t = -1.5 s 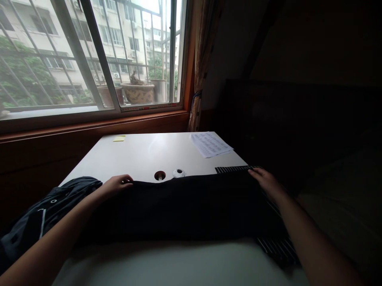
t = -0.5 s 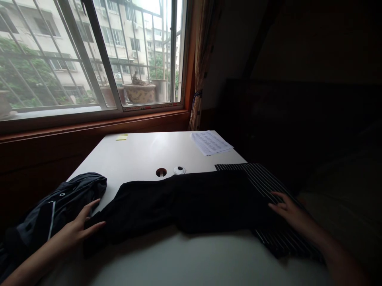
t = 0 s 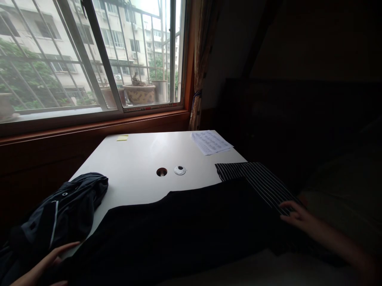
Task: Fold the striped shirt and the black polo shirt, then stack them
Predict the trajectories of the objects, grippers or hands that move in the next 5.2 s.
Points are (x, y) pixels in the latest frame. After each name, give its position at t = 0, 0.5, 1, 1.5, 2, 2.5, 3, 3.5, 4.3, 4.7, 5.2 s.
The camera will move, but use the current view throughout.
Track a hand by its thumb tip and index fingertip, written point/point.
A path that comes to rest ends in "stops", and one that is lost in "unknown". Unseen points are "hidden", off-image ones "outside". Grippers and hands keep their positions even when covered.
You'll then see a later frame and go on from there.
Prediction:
right hand: (281, 214)/(280, 208) (252, 187)/(249, 182) (247, 186)/(245, 184) (253, 188)/(251, 185) (244, 181)/(242, 175) (246, 182)/(243, 176) (232, 181)/(226, 175) (166, 229)/(162, 204) (200, 212)/(195, 194) (191, 249)/(185, 221) (210, 234)/(203, 211)

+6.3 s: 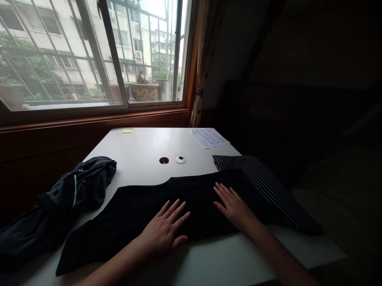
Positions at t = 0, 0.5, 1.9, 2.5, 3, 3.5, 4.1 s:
right hand: (216, 203)/(213, 187) (247, 196)/(244, 184) (233, 177)/(233, 169) stops

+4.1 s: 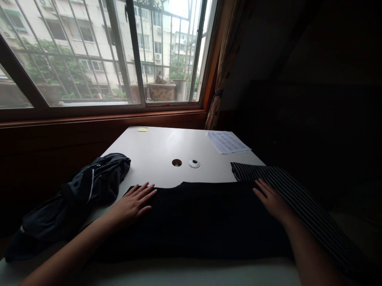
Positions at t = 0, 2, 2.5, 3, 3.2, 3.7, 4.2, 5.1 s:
left hand: (149, 208)/(158, 191) (184, 271)/(201, 240) (162, 188)/(163, 190) (160, 189)/(161, 192) (159, 188)/(160, 190) (156, 183)/(156, 182) (176, 190)/(182, 181) (210, 195)/(214, 181)
right hand: (255, 190)/(254, 182) (267, 193)/(271, 192) (267, 193)/(271, 192) unknown

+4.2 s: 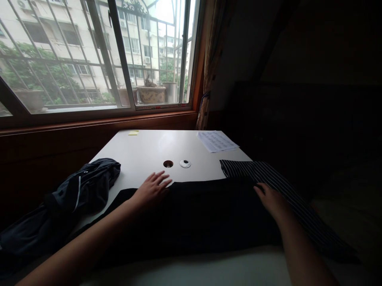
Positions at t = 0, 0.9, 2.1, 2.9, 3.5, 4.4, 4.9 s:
black shirt: (184, 218) (186, 217) (173, 221) (164, 223) (170, 221) (177, 219) (176, 220)
left hand: (167, 190)/(172, 182) (200, 193)/(204, 179) (155, 227)/(166, 210) (154, 226)/(164, 209) (170, 201)/(176, 199) (185, 181)/(183, 182) (191, 183)/(192, 183)
right hand: (256, 187)/(257, 185) (257, 188)/(258, 185) (211, 185)/(204, 168) (216, 209)/(214, 192) (224, 222)/(223, 219) (221, 250)/(214, 252) (230, 241)/(216, 236)

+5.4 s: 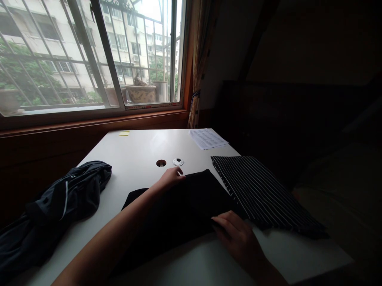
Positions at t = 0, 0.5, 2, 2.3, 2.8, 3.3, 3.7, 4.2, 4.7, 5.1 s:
black shirt: (170, 217) (167, 219) (148, 223) stops
left hand: (185, 178)/(183, 176) (175, 168)/(175, 165) (117, 195)/(119, 189) (139, 226)/(146, 205) (135, 238)/(137, 213) (151, 237)/(155, 213) (151, 239)/(156, 214) (155, 219)/(159, 196) (145, 207)/(142, 188) (131, 205)/(126, 189)
right hand: (218, 225)/(211, 220) (196, 231)/(187, 226) outside/(110, 280) (161, 223)/(154, 204) (169, 236)/(162, 207) (167, 242)/(158, 213) (167, 240)/(158, 211) (158, 207)/(154, 191) (171, 190)/(170, 178) (185, 190)/(185, 178)

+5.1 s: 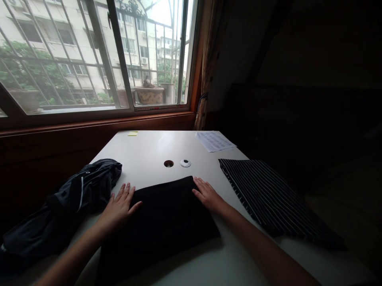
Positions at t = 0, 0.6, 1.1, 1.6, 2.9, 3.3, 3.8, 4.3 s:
black shirt: (159, 222) (159, 220) (169, 221) (180, 220) stops
left hand: (140, 203)/(135, 187) (151, 191)/(155, 184) (151, 205)/(153, 190) (151, 224)/(158, 204) (154, 177)/(155, 170) (159, 180)/(160, 169) (159, 178)/(161, 168) (156, 175)/(154, 166)
right hand: (193, 191)/(193, 180) (211, 227)/(207, 203) (214, 196)/(210, 187) (197, 171)/(194, 169) (205, 180)/(204, 175) (202, 180)/(200, 177) (203, 177)/(201, 176) (198, 180)/(201, 173)

